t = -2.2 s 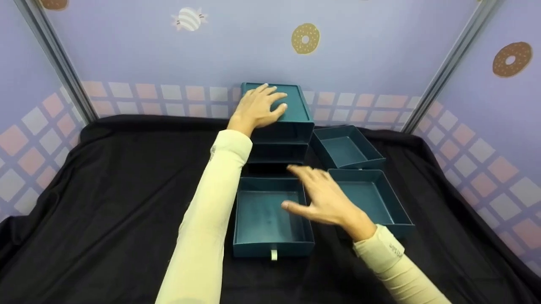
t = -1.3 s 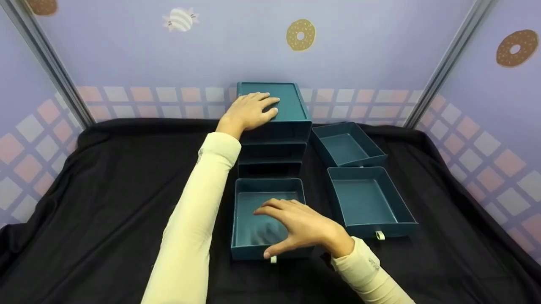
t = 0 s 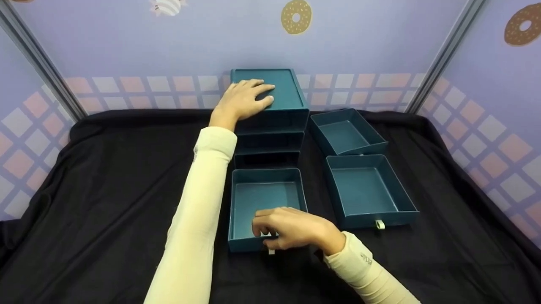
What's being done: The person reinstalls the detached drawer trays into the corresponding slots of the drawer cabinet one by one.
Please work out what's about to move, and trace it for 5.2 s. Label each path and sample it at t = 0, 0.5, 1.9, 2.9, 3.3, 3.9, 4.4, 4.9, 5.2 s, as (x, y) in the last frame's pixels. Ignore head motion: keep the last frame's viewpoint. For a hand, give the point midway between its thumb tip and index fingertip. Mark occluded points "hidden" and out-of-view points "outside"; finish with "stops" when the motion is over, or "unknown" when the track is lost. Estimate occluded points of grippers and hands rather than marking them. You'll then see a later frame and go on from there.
teal drawer tray: (268, 209) (268, 209) (270, 194) (271, 190) (271, 188) (271, 183) (271, 181) (269, 177) (269, 176)
right hand: (260, 236) (263, 235) (267, 216) (268, 211) (268, 206) (267, 200) (268, 194) (265, 190) (264, 186)

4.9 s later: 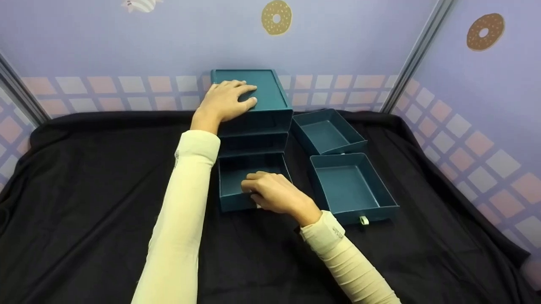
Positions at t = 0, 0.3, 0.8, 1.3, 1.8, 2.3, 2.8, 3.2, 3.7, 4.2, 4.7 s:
teal drawer tray: (254, 179) (255, 178) (254, 175) (255, 173) (254, 171) (252, 170) (252, 169) (251, 167) stops
right hand: (251, 192) (250, 188) (248, 183) (248, 178) (247, 174) (245, 172) (244, 171) (242, 170) (241, 172) (242, 176) (243, 177)

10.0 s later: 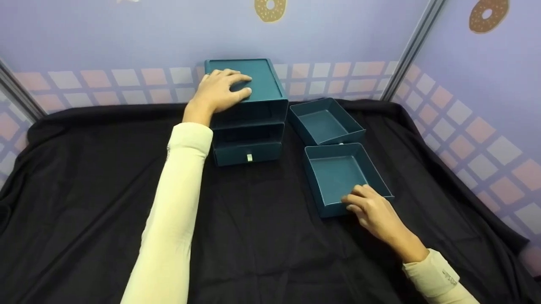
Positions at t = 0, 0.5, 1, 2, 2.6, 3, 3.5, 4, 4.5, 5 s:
teal drawer tray: (346, 179) (343, 182) (338, 185) (296, 185) (273, 175) (265, 172) (261, 171) (256, 166) (256, 162) (254, 159)
right hand: (341, 199) (334, 200) (327, 205) (287, 214) (262, 205) (256, 202) (250, 198) (246, 194) (241, 182) (240, 177)

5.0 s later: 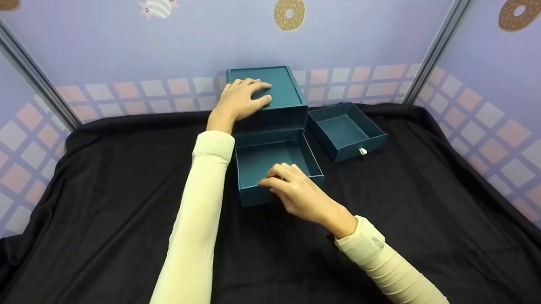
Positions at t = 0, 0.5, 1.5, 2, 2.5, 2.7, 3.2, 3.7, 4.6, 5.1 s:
teal drawer tray: (276, 165) (275, 162) (275, 159) (275, 156) (274, 156) (274, 156) (272, 153) (271, 149) (269, 146) (269, 144)
right hand: (262, 182) (261, 177) (260, 168) (260, 165) (260, 164) (260, 165) (260, 163) (260, 162) (266, 161) (269, 161)

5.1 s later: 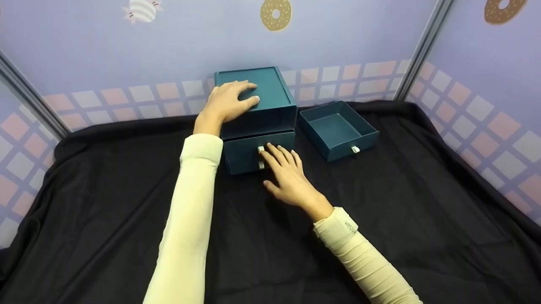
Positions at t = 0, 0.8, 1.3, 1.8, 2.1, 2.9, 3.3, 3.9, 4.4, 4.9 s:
right hand: (260, 163) (262, 162) (261, 161) (262, 159) (272, 153) (330, 133) (337, 139) (337, 145) (340, 148) (338, 150)

